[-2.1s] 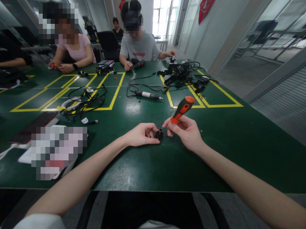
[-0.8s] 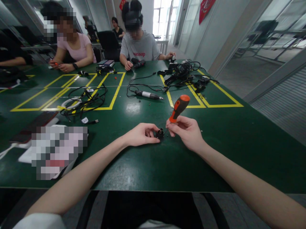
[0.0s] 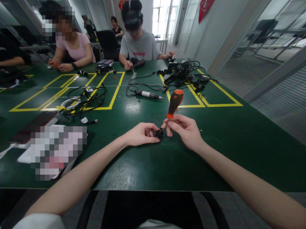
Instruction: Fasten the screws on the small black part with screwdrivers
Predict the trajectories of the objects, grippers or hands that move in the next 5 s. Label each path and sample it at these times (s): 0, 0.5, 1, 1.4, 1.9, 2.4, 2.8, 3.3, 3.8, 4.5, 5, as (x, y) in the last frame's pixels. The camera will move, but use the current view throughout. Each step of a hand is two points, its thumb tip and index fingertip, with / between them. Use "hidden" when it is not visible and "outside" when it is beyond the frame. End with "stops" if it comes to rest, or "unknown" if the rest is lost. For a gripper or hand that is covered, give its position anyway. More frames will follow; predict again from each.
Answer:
orange and black screwdriver: (173, 107) (175, 110) (176, 108) (180, 109) (180, 110) (178, 108) stops

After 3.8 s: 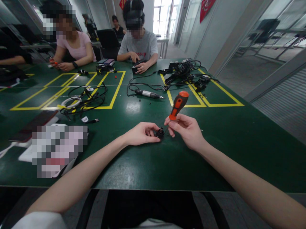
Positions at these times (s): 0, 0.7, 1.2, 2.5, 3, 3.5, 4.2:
orange and black screwdriver: (176, 109) (175, 109) (177, 109) (176, 122) (177, 118) (179, 117) (176, 117)
right hand: (167, 122)/(167, 124) (169, 123)/(166, 124) (169, 124)/(166, 123) (168, 129)/(167, 130) (167, 128)/(168, 131) stops

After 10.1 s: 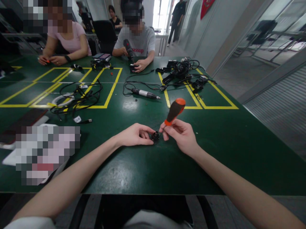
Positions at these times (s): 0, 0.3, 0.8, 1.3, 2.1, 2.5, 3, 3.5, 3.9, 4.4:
orange and black screwdriver: (172, 114) (174, 116) (175, 113) (172, 113) (172, 112) (173, 115) (169, 113) (167, 114) (156, 113) (157, 110)
left hand: (154, 145)/(157, 138) (155, 145)/(157, 137) (155, 143)/(156, 138) (156, 144)/(156, 136) (155, 141)/(157, 133) (154, 138)/(160, 126) (153, 124)/(156, 108) (171, 117)/(187, 98) (169, 110)/(158, 111) (170, 105)/(171, 106)
right hand: (164, 127)/(162, 128) (163, 129)/(164, 128) (165, 128)/(163, 127) (165, 126)/(161, 130) (162, 128)/(161, 129) (164, 126)/(160, 131) (163, 125)/(157, 129) (159, 131)/(157, 131) (162, 137)/(156, 132) (157, 137)/(154, 130)

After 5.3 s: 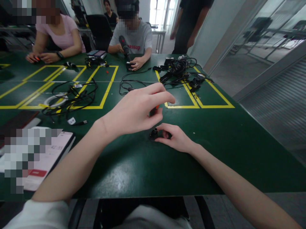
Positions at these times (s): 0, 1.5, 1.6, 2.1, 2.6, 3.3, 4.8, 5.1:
left hand: (158, 108)/(173, 105) (160, 108)/(177, 102) (159, 111)/(179, 102) (159, 112)/(184, 99) (162, 112)/(184, 101) (160, 111)/(183, 101) (163, 111)/(179, 106) (161, 108)/(181, 104)
right hand: (153, 139)/(154, 133) (159, 136)/(158, 139) (160, 135)/(158, 138) (159, 135)/(158, 138) (160, 134)/(158, 137) (162, 134)/(158, 136) stops

